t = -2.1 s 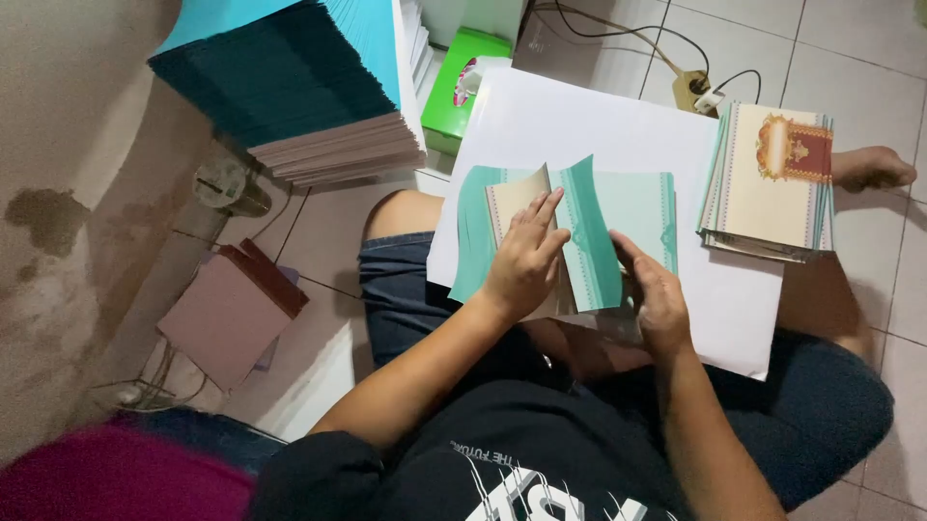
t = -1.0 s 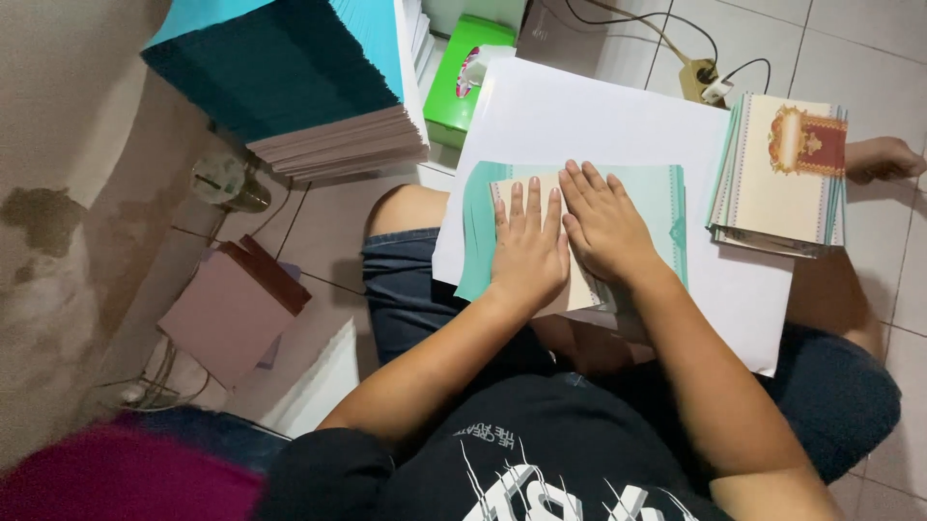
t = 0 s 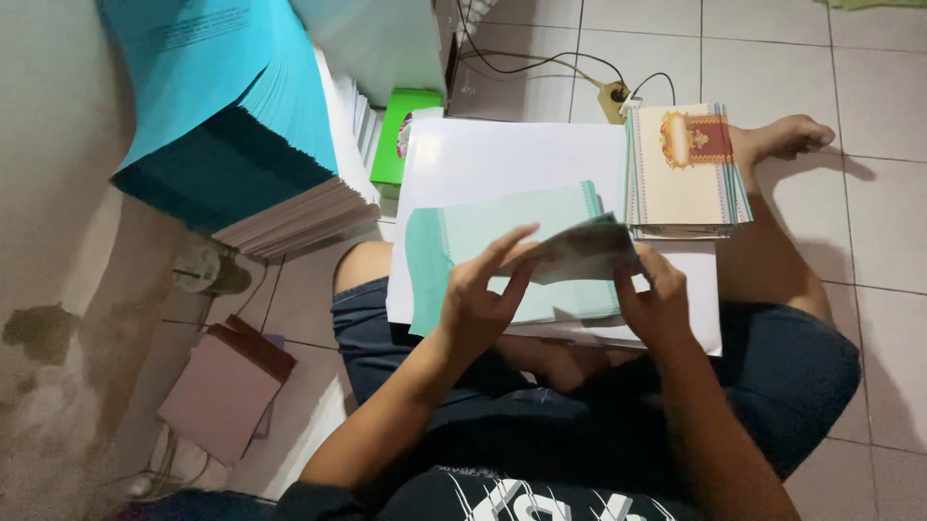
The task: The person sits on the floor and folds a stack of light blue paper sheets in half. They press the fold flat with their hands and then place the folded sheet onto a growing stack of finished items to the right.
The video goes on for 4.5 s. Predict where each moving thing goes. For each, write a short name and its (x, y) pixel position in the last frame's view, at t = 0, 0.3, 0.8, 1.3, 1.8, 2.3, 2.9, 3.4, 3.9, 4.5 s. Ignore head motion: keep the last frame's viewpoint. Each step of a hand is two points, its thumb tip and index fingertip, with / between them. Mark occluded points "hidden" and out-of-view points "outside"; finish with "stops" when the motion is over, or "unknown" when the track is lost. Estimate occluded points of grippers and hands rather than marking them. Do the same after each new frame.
white board: (553, 232) (553, 232) (553, 232) (551, 214) (554, 163) (551, 142) (540, 145) (545, 139) (543, 130) (551, 139)
stack of light blue sheets: (513, 256) (513, 256) (513, 256) (505, 244) (505, 190) (506, 171) (504, 168) (506, 162) stops
light blue and cream printed sheet: (572, 250) (689, 146) (649, 80) stops
left hand: (533, 260)/(540, 224) (554, 289)/(552, 256) (523, 312)/(556, 272) (514, 308)/(554, 269) (512, 258)/(549, 217) (512, 222)/(539, 186) (505, 198)/(513, 171) (512, 205)/(516, 166) (503, 184)/(511, 156) (502, 195)/(513, 164)
right hand: (615, 259)/(616, 252) (721, 183)/(735, 177) (634, 258)/(651, 241) (593, 328)/(566, 265) (589, 275)/(563, 212) (569, 229)/(547, 178) (573, 215)/(560, 178) (585, 209)/(560, 168) (569, 206)/(548, 160) (569, 228)/(552, 171)

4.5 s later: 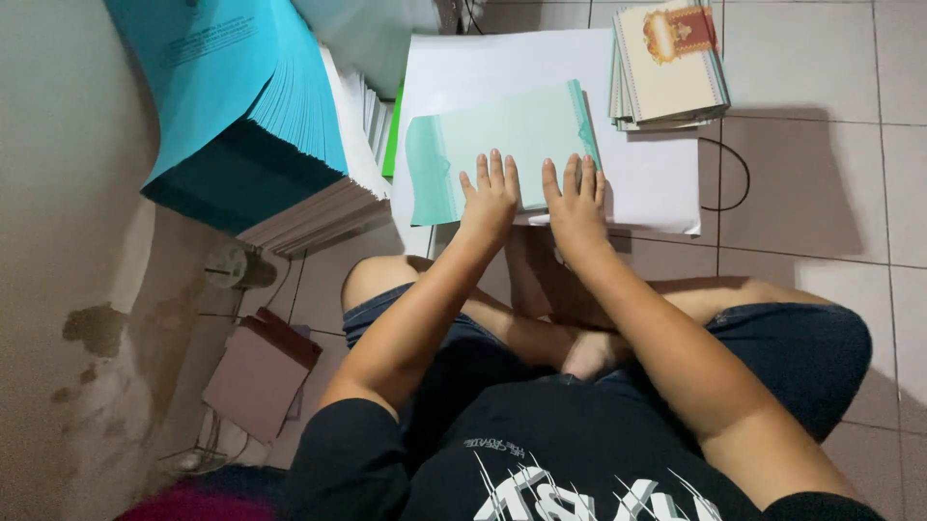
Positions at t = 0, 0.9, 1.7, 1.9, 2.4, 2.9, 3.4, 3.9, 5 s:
white board: (550, 130) (538, 182) (541, 191) stops
stack of light blue sheets: (501, 153) (491, 215) (494, 212) (495, 214) (496, 218) (504, 215) (507, 231) (517, 212) (495, 215)
left hand: (501, 190)/(510, 160) (500, 251)/(502, 219) (507, 296)/(516, 228) (428, 241)/(407, 218) (428, 226)/(414, 220) (404, 236)/(394, 213) (421, 234)/(399, 208) (419, 229)/(417, 211) (413, 230)/(361, 206)
right hand: (568, 220)/(548, 165) (564, 257)/(539, 222) (543, 276)/(542, 232) (564, 233)/(584, 197) (561, 223)/(585, 194) (584, 202)/(586, 194) (554, 221)/(559, 201) (582, 217)/(598, 216) (556, 203)/(562, 197)

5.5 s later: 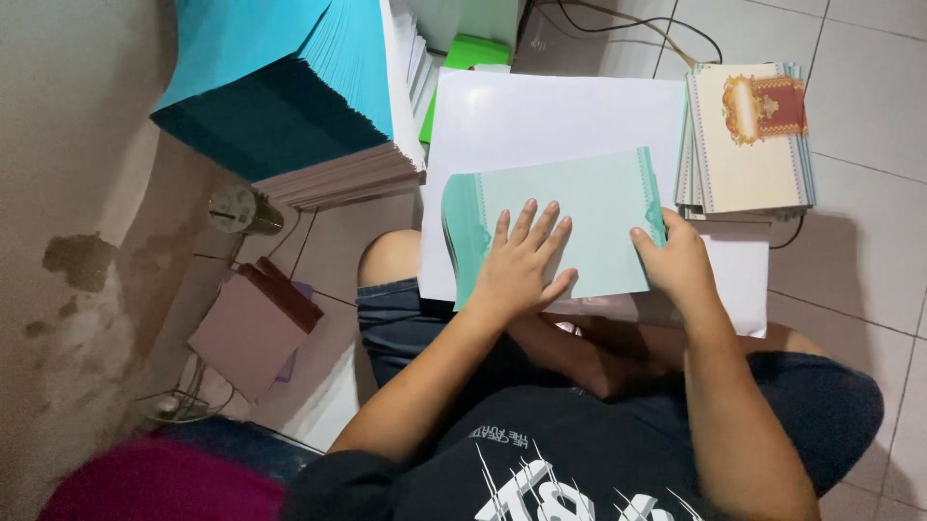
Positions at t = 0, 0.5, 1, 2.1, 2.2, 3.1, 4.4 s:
light blue and cream printed sheet: (553, 229) (557, 227) (524, 239) (530, 238) (529, 238) (527, 249) (521, 246)
left hand: (575, 273)/(572, 222) (563, 285)/(565, 231) (533, 244)/(515, 192) (546, 246)/(537, 204) (544, 245)/(535, 203) (551, 234)/(575, 213) (535, 239)/(537, 195)
right hand: (632, 229)/(652, 211) (641, 255)/(586, 236) (572, 282)/(561, 246) (562, 244)/(556, 205) (558, 216)/(551, 177) (674, 239)/(654, 195) (568, 277)/(550, 243)

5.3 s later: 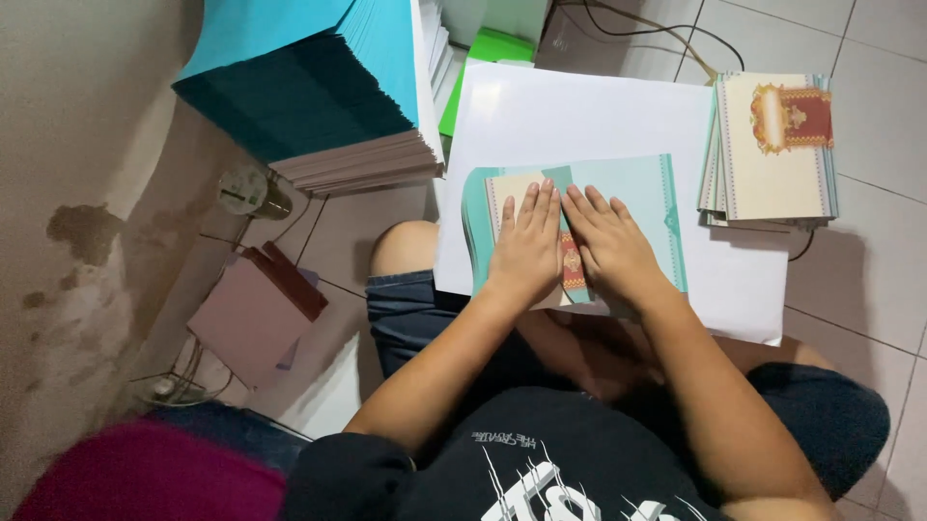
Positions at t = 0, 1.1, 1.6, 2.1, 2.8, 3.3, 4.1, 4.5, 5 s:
light blue and cream printed sheet: (539, 239) (555, 234) (534, 241) (540, 240) (541, 240) (541, 236) (793, 147) (785, 144) (785, 146)
left hand: (556, 236)/(558, 193) (545, 236)/(586, 209) (551, 242)/(572, 194) (554, 233)/(553, 195) (552, 235)/(551, 195) (567, 335)/(583, 246) (622, 232)/(639, 209) (613, 266)/(618, 227) (602, 269)/(599, 229)
right hand: (583, 243)/(561, 200) (602, 271)/(602, 226) (574, 280)/(592, 223) (559, 221)/(562, 179) (557, 219)/(561, 176) (586, 278)/(592, 233) (815, 215)/(831, 218) (815, 185)/(864, 162) (661, 269)/(689, 239)

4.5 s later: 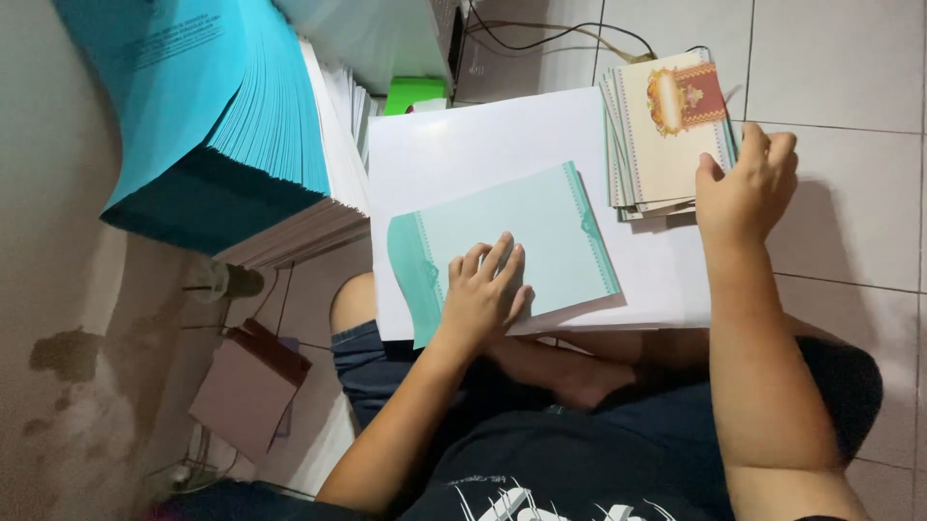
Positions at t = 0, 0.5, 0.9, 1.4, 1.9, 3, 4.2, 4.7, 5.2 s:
light blue and cream printed sheet: (501, 253) (501, 253) (494, 253) (479, 262) (483, 260) (485, 258) (470, 269) stops
left hand: (526, 287)/(519, 250) (516, 293)/(504, 254) (496, 291)/(500, 265) (483, 279)/(468, 241) (479, 272)/(462, 233) (493, 288)/(518, 256) (478, 275)/(471, 237) (470, 275)/(463, 234) (448, 281)/(448, 239)
right hand: (711, 161)/(746, 130) (565, 283)/(592, 245) (514, 330)/(499, 284) (524, 313)/(501, 283) (490, 262)/(489, 217) (544, 253)/(548, 206) (522, 288)/(488, 260) (525, 295)/(492, 260) (522, 299)/(526, 238)

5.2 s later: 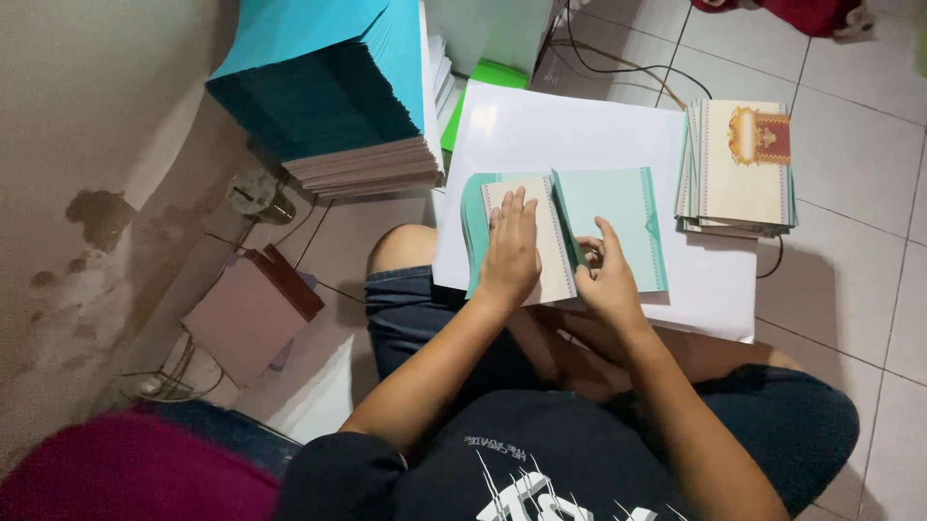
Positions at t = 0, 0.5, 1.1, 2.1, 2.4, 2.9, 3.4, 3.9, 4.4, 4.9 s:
light blue and cream printed sheet: (530, 237) (540, 234) (522, 230) (525, 237) (528, 235) (666, 233) (747, 164) stops
left hand: (522, 239)/(534, 200) (552, 244)/(576, 234) (553, 240)/(553, 244) (545, 235)/(539, 198) (538, 304)/(550, 248) (619, 240)/(642, 205) (603, 252)/(598, 214) (587, 255)/(589, 219) (574, 243)/(579, 229) (570, 223)/(581, 233)
right hand: (583, 273)/(601, 219) (592, 257)/(587, 226) (588, 258)/(554, 260) (573, 276)/(564, 238) (572, 276)/(565, 238) (715, 241)/(705, 241) (766, 204)/(786, 201) (643, 254)/(668, 239) (601, 266)/(581, 234) (652, 262)/(656, 213)

